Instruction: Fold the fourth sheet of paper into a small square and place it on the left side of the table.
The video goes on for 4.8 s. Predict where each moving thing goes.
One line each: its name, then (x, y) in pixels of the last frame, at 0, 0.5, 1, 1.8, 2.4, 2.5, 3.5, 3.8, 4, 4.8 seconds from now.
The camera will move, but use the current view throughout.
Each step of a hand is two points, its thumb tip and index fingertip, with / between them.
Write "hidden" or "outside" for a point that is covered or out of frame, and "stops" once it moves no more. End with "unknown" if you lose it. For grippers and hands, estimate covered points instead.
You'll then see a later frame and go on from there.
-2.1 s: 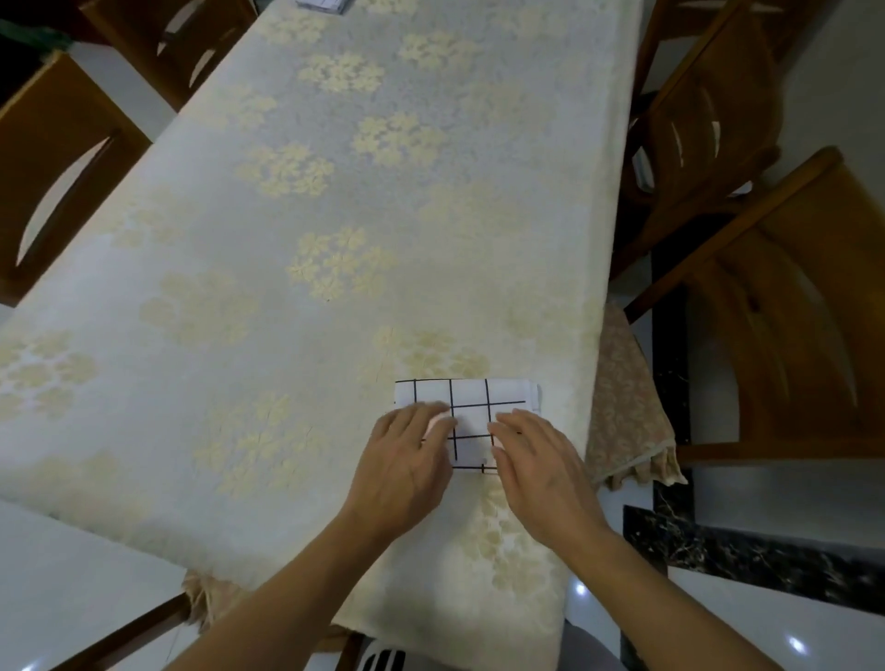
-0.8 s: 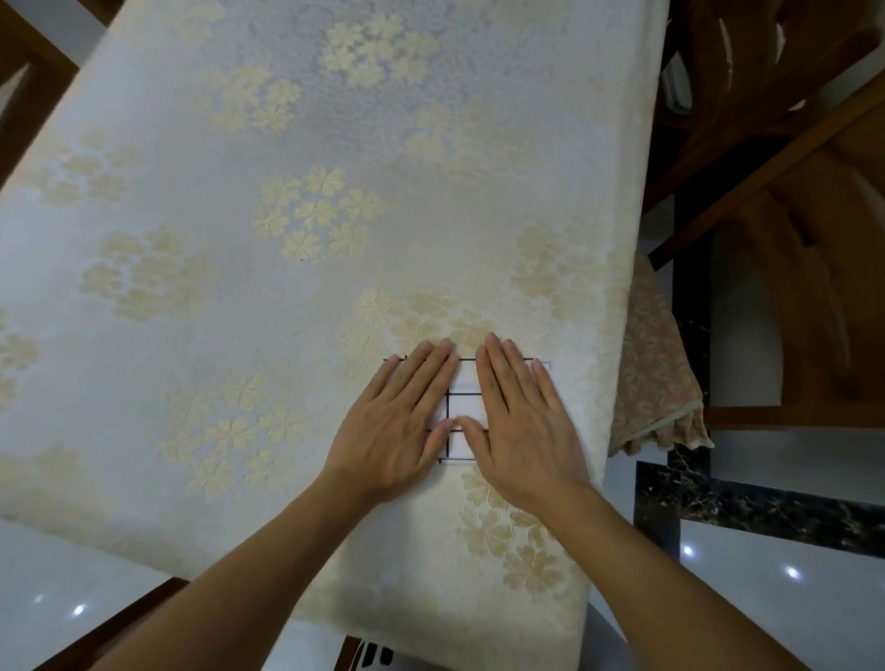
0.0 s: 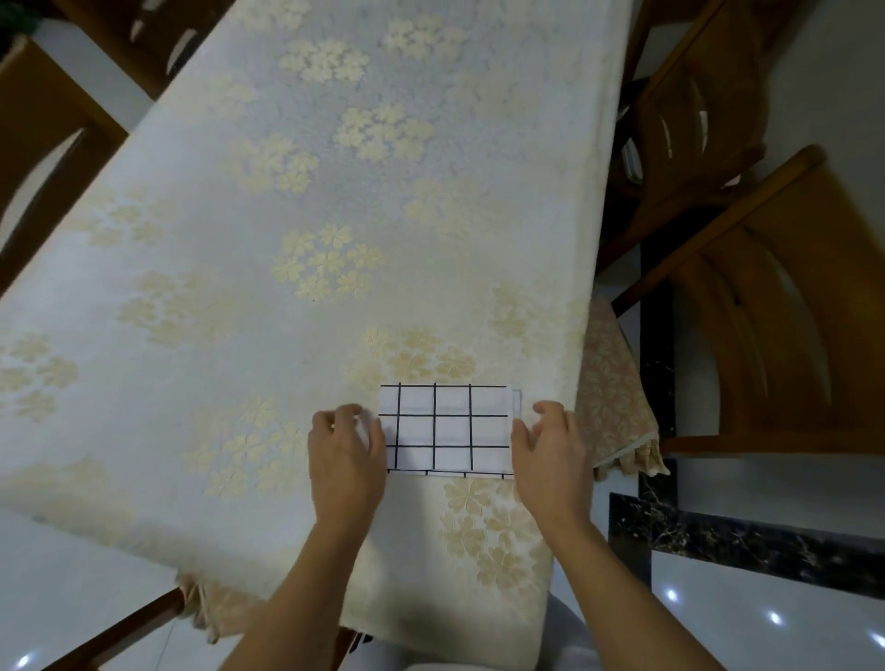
folded white sheet with black grid pattern: (448, 429) (457, 432) (464, 421) (459, 462) (407, 589) (409, 645) outside outside outside outside
left hand: (373, 424)/(358, 413) (392, 421)/(382, 426) (397, 413)/(388, 431) (353, 439)/(362, 486) (275, 628)/(312, 649) outside outside outside unknown
right hand: (520, 422)/(536, 407) (497, 414)/(513, 435) (514, 406)/(512, 414) (542, 421)/(546, 459) (485, 496)/(524, 551) (482, 538)/(521, 592) outside outside outside outside

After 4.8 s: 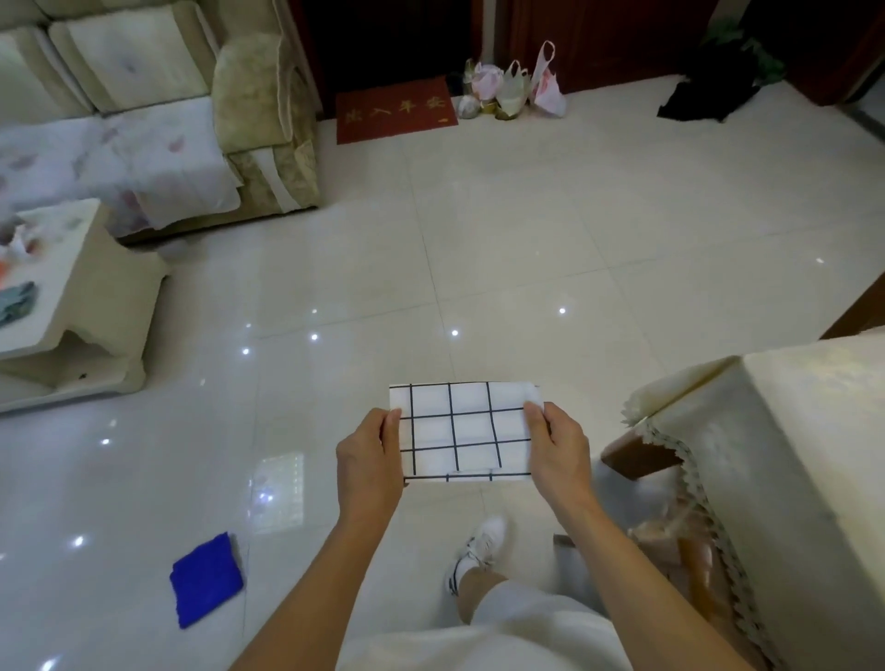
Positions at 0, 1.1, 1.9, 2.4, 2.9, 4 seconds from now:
folded white sheet with black grid pattern: (465, 432) (588, 165) (712, 114) (848, 86) outside outside
left hand: (390, 411)/(398, 436) (549, 134)/(545, 152) (684, 81)/(674, 96) (820, 52)/(806, 69) outside outside
right hand: (529, 406)/(534, 440) (640, 169)/(630, 194) (764, 121)/(741, 147) outside/(883, 123) outside outside

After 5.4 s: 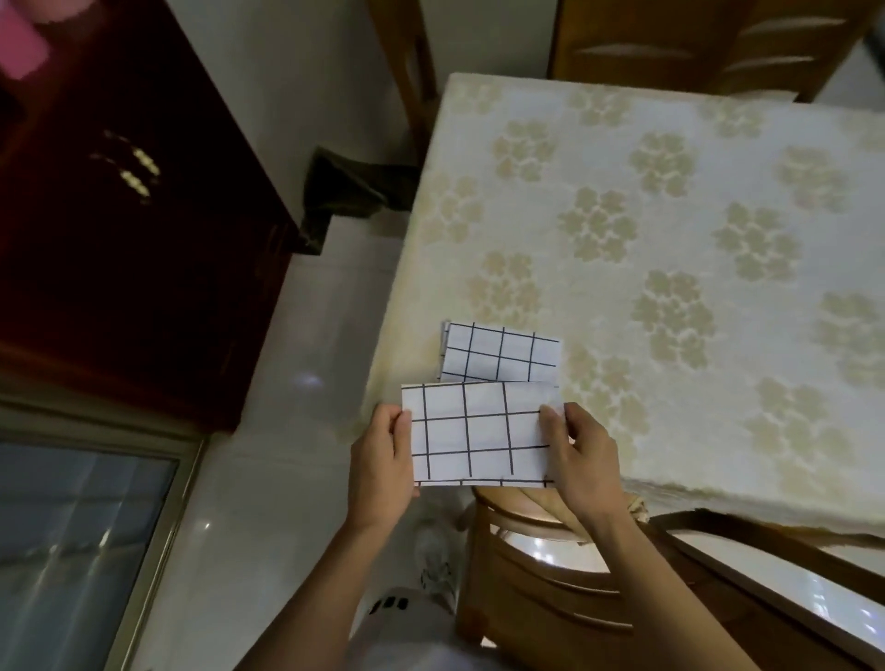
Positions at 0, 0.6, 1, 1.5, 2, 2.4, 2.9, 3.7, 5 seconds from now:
folded white sheet with black grid pattern: (481, 434) (502, 374) (499, 372) (498, 372) (499, 369) (500, 365) (501, 361) (500, 358) (495, 366)
left hand: (404, 414)/(411, 430) (444, 351)/(445, 357) (437, 349)/(435, 345) (467, 448)/(450, 402) (477, 432)/(455, 384) (481, 410)/(459, 363) (483, 389)/(459, 344) (485, 365)/(478, 333) (478, 411)/(465, 373)
right hand: (547, 410)/(546, 441) (556, 365)/(560, 388) (563, 361)/(562, 372) (535, 440)/(538, 406) (520, 434)/(536, 395) (519, 418)/(537, 382) (515, 401)/(536, 366) (513, 373)/(532, 346) (503, 403)/(525, 371)

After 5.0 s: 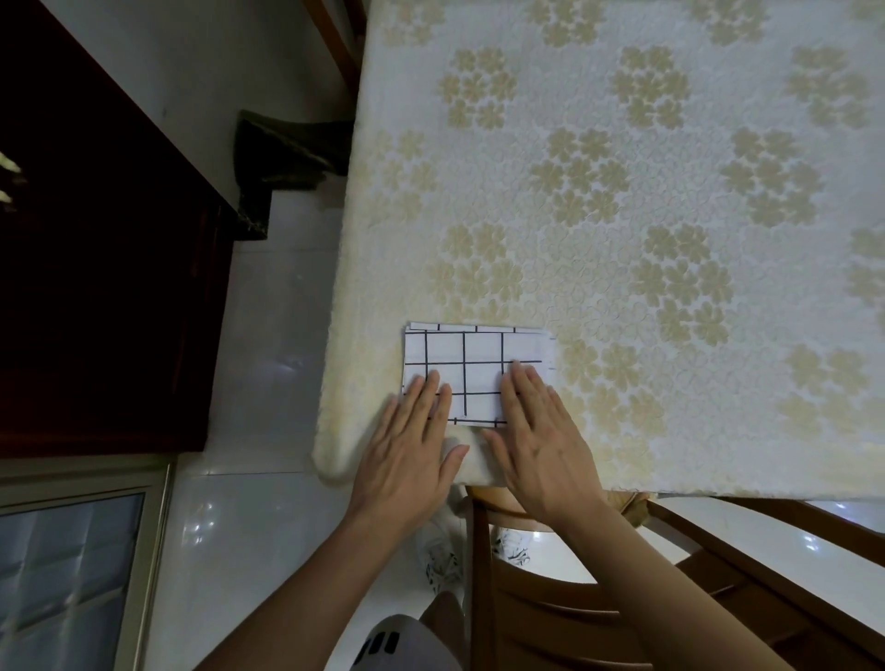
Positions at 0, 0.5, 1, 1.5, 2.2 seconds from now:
left hand: (460, 439)/(439, 389) (475, 404)/(452, 347) (466, 410)/(441, 355) (468, 401)/(444, 348) (450, 406)/(430, 352)
right hand: (490, 426)/(512, 378) (502, 414)/(530, 367) (488, 398)/(514, 354) (491, 404)/(517, 358) (501, 393)/(523, 342)

